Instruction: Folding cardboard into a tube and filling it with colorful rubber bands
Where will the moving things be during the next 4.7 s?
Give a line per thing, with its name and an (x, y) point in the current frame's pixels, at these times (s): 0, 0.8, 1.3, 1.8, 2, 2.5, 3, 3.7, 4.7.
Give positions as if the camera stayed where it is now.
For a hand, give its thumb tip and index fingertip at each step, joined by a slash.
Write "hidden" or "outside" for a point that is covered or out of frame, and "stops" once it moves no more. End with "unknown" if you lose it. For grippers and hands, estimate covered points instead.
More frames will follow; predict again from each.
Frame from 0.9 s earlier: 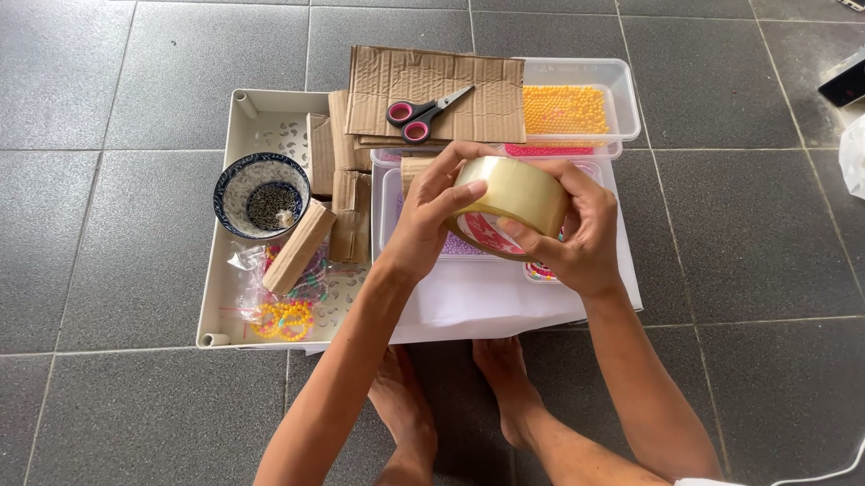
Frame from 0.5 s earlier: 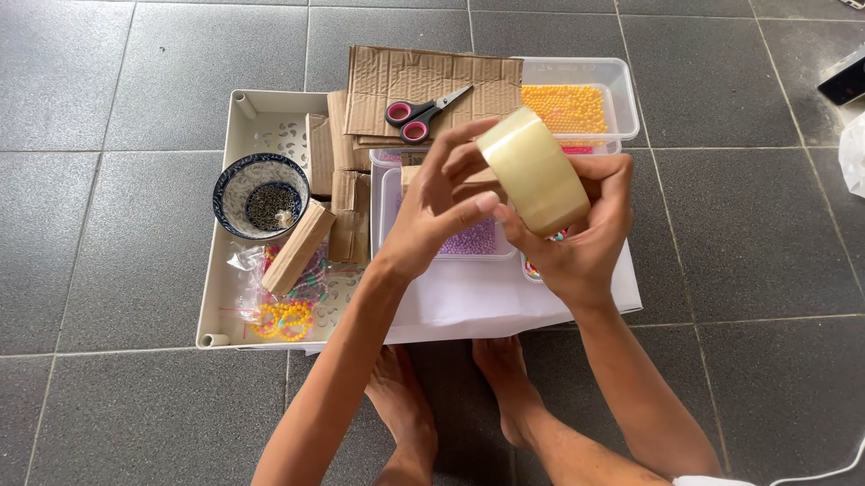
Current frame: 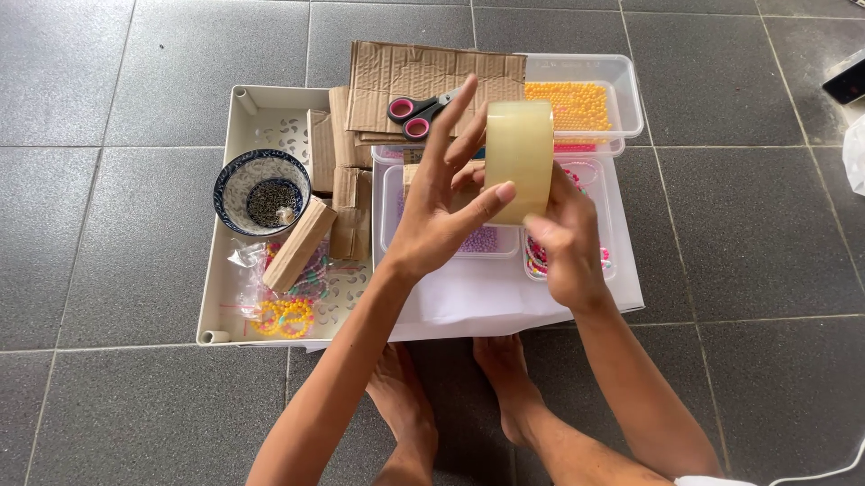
roll of clear packing tape: (519, 162) (519, 176) (520, 182) (523, 179) (524, 181) (523, 176) (528, 182) (526, 175) (521, 179)
left hand: (510, 189)/(468, 84) (523, 223)/(476, 157) (524, 238)/(478, 158) (533, 240)/(479, 160) (534, 239)/(484, 163) (535, 237)/(482, 160) (521, 218)/(482, 139) (514, 190)/(527, 191) (514, 183)/(518, 179)
right hand: (528, 222)/(504, 162) (548, 217)/(511, 179) (557, 217)/(513, 192) (561, 201)/(523, 185) (556, 213)/(521, 179) (557, 206)/(525, 178) (532, 225)/(522, 175) (496, 229)/(516, 193) (490, 231)/(512, 192)

